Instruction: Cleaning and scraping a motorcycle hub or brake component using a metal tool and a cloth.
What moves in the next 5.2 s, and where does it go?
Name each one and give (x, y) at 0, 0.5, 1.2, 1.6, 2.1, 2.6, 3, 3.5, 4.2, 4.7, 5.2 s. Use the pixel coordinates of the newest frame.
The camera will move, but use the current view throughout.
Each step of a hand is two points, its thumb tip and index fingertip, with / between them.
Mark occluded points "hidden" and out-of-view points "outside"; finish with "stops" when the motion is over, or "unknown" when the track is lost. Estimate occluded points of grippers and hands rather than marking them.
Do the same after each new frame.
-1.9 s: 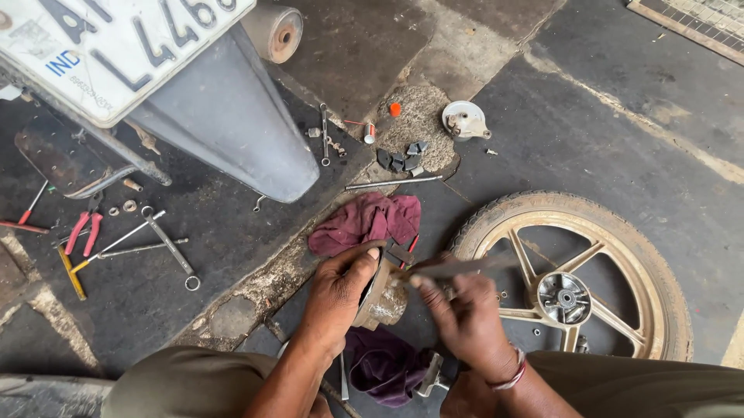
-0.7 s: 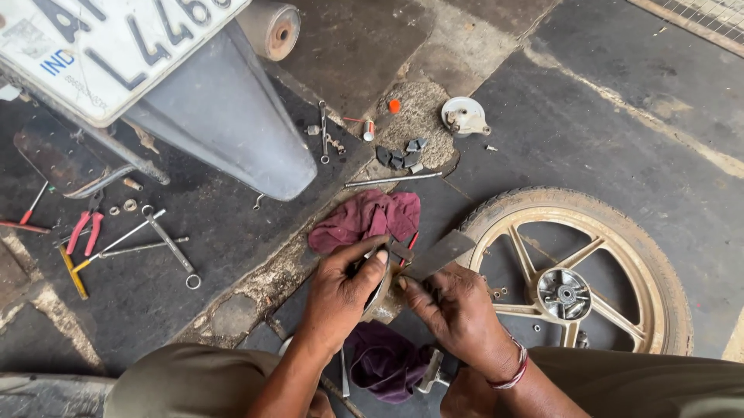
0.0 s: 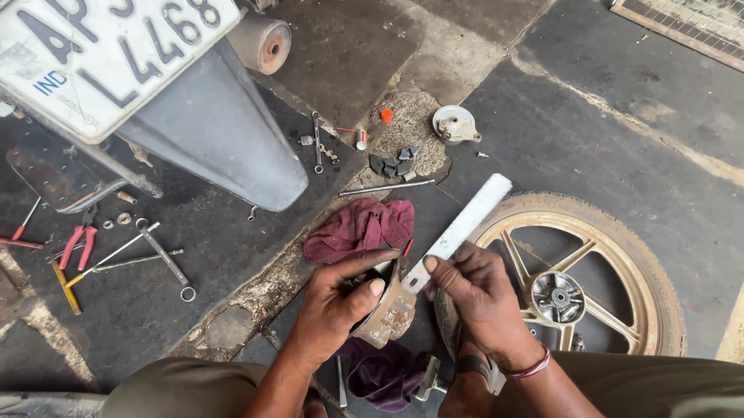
dirty metal sprocket hub: (385, 307) (379, 317) (375, 317) (368, 251) (384, 268) (374, 274) (376, 283) (372, 284) (373, 280) (375, 281) (379, 284)
flat metal scraper blade: (458, 231) (445, 228) (437, 239) (526, 191) (435, 250) (486, 217) (444, 240) (440, 246) (456, 238) (441, 246) (459, 234)
left hand: (379, 282)/(391, 255) (378, 286)/(397, 276) (372, 281)/(396, 273) (390, 268)/(378, 230) (355, 260)/(344, 205) (350, 253)/(368, 220) (381, 264)/(385, 231) (373, 251)/(378, 236) (368, 244)/(380, 237) (373, 242)/(383, 247) (382, 256)/(380, 234)
right hand: (438, 255)/(444, 273) (420, 281)/(416, 278) (411, 288)/(407, 286) (478, 226)/(473, 229) (428, 268)/(402, 260) (436, 268)/(430, 253) (427, 269)/(438, 274) (415, 283)/(429, 299) (414, 283)/(427, 294) (413, 281)/(429, 296) (423, 271)/(434, 285)

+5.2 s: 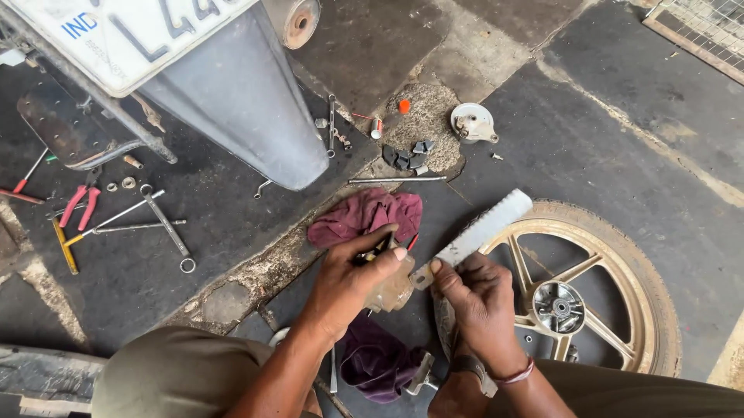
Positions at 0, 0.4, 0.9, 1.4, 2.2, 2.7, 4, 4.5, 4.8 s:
flat metal scraper blade: (473, 238) (467, 247) (448, 305) (439, 290) (462, 259) (460, 254) (471, 242) (481, 237) (468, 241)
left hand: (396, 251)/(394, 228) (407, 259)/(400, 235) (401, 251)/(395, 237) (404, 259)/(405, 247) (398, 251)/(397, 237) (406, 258)/(403, 244) (408, 261)/(401, 246) (407, 261)/(408, 257) (403, 258)/(406, 246)
right hand: (432, 271)/(441, 287) (420, 281)/(421, 281) (414, 286)/(412, 281) (423, 283)/(420, 278) (422, 280)/(429, 291) (423, 278)/(431, 288) (430, 273)/(442, 288) (431, 271)/(433, 274) (429, 276)/(438, 286)

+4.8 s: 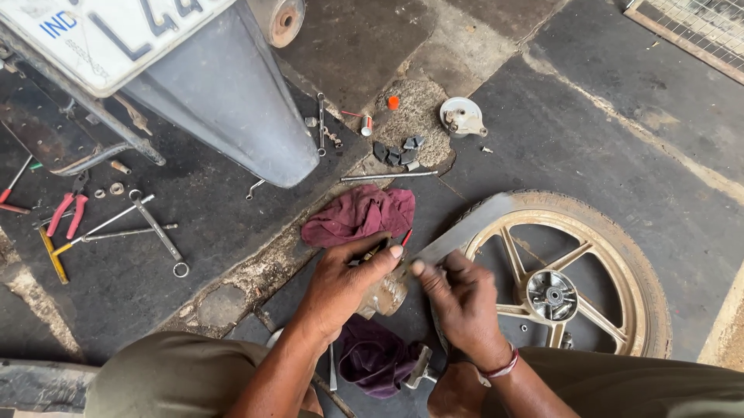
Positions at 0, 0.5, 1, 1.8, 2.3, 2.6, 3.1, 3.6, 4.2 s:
dirty metal sprocket hub: (384, 283) (383, 279) (378, 256) (380, 265) (386, 268) (390, 269) (387, 268) (399, 258) (391, 272)
flat metal scraper blade: (458, 235) (454, 249) (461, 247) (446, 240) (454, 228) (446, 232) (448, 234) (467, 224) (477, 228)
left hand: (394, 254)/(397, 242) (400, 255)/(391, 234) (406, 253)/(387, 215) (402, 253)/(385, 218) (409, 259)/(392, 222) (409, 261)/(391, 223) (403, 258)/(393, 220) (359, 256)/(356, 198) (398, 260)/(395, 220)
right hand: (420, 271)/(430, 280) (410, 278)/(412, 274) (418, 282)/(417, 281) (414, 278)/(414, 282) (413, 266)/(429, 291) (416, 265)/(430, 288) (422, 272)/(416, 266) (435, 261)/(422, 248) (437, 264)/(446, 272)

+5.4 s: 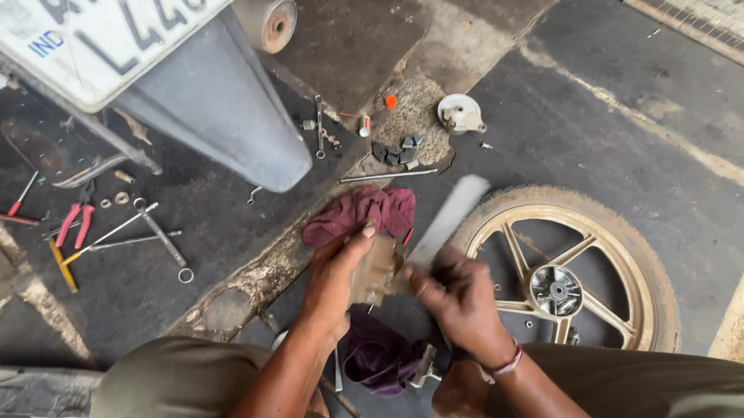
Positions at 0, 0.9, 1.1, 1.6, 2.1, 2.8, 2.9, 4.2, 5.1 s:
dirty metal sprocket hub: (377, 271) (379, 274) (379, 276) (384, 275) (385, 275) (390, 286) (388, 287) (388, 284) (378, 285)
flat metal scraper blade: (443, 229) (440, 234) (438, 237) (449, 237) (453, 235) (446, 240) (440, 243) (451, 236) (464, 249)
left hand: (364, 240)/(376, 231) (372, 239)/(381, 231) (375, 242)/(379, 228) (387, 260)/(388, 227) (384, 269)/(389, 226) (382, 292)/(397, 234) (383, 306)/(398, 236) (388, 310)/(394, 238) (393, 265)/(394, 246)
right hand: (409, 279)/(421, 286) (412, 273)/(430, 286) (412, 274)/(424, 282) (426, 261)/(433, 279) (430, 259)/(436, 276) (437, 258)/(442, 272) (436, 260)/(442, 273) (431, 268)/(440, 286) (424, 270)/(426, 261)

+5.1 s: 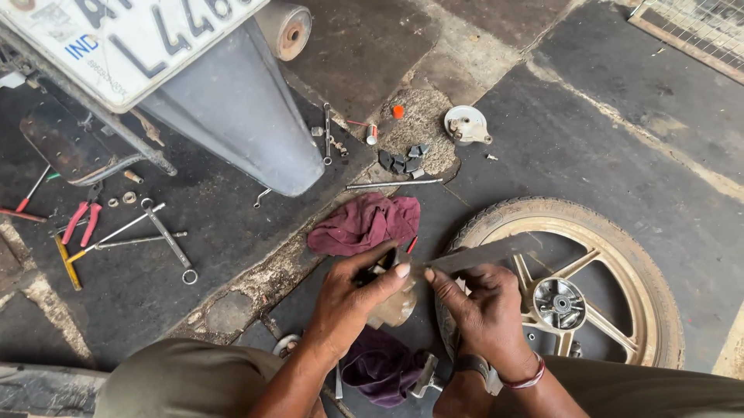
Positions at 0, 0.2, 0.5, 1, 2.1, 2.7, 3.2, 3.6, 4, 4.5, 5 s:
dirty metal sprocket hub: (389, 290) (391, 288) (390, 291) (389, 291) (387, 287) (389, 275) (388, 266) (316, 243) (307, 246) (299, 239) (390, 327)
flat metal scraper blade: (474, 257) (465, 246) (464, 250) (456, 252) (423, 288) (465, 269) (472, 236) (391, 317) (441, 350) stops
dark purple cloth: (379, 366) (379, 366) (379, 366) (379, 366) (379, 366) (379, 366) (379, 366) (379, 366) (340, 361) (403, 289) (463, 315)
left hand: (406, 270)/(405, 252) (404, 266)/(399, 247) (406, 266)/(411, 266) (405, 267)/(407, 261) (397, 261)/(397, 249) (409, 266)/(397, 237) (408, 254)/(394, 222) (360, 275)/(336, 223) (337, 247)/(310, 234) (309, 218)/(288, 187) (376, 322)/(421, 277)
right hand: (435, 276)/(437, 268) (429, 280)/(442, 289) (421, 282)/(433, 287) (421, 283)/(421, 276) (414, 294)/(409, 288) (418, 288)/(426, 277) (424, 264)/(427, 269) (412, 331)/(418, 317) (368, 383)/(363, 362) (471, 235)/(458, 232) (475, 263)/(470, 250)

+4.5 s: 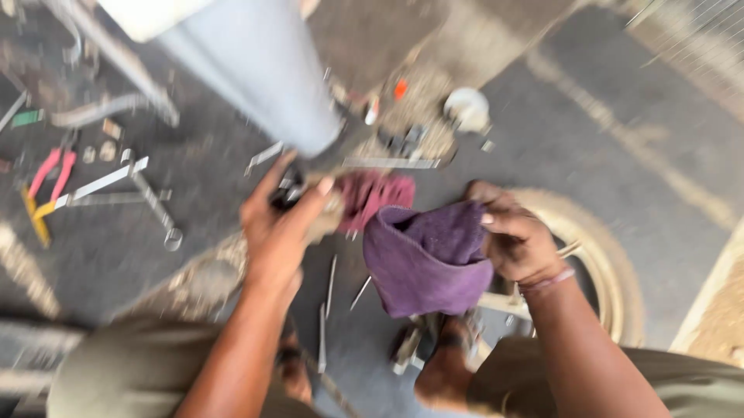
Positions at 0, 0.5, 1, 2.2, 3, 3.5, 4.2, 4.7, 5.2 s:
dirty metal sprocket hub: (308, 203) (395, 299) (413, 328) (441, 319) (452, 339) (437, 269) (363, 213) (407, 250) (409, 261)
dark purple cloth: (428, 258) (549, 328) outside hidden (648, 269) hidden (708, 353) outside outside
left hand: (324, 182)/(300, 149) (386, 293)/(428, 254) (397, 322)/(434, 276) (455, 370)/(448, 269) (469, 378)/(474, 249) (457, 336)/(473, 197) (397, 259)/(399, 173) (394, 200)/(430, 210) (391, 238)/(410, 231)
right hand: (482, 217)/(468, 213) (485, 244)/(481, 231) (533, 310)/(529, 301) (472, 241)/(478, 219) (578, 220)/(596, 211) (486, 334)/(449, 251) (449, 286)/(440, 261) (414, 318)/(422, 267) (406, 296)/(415, 258)

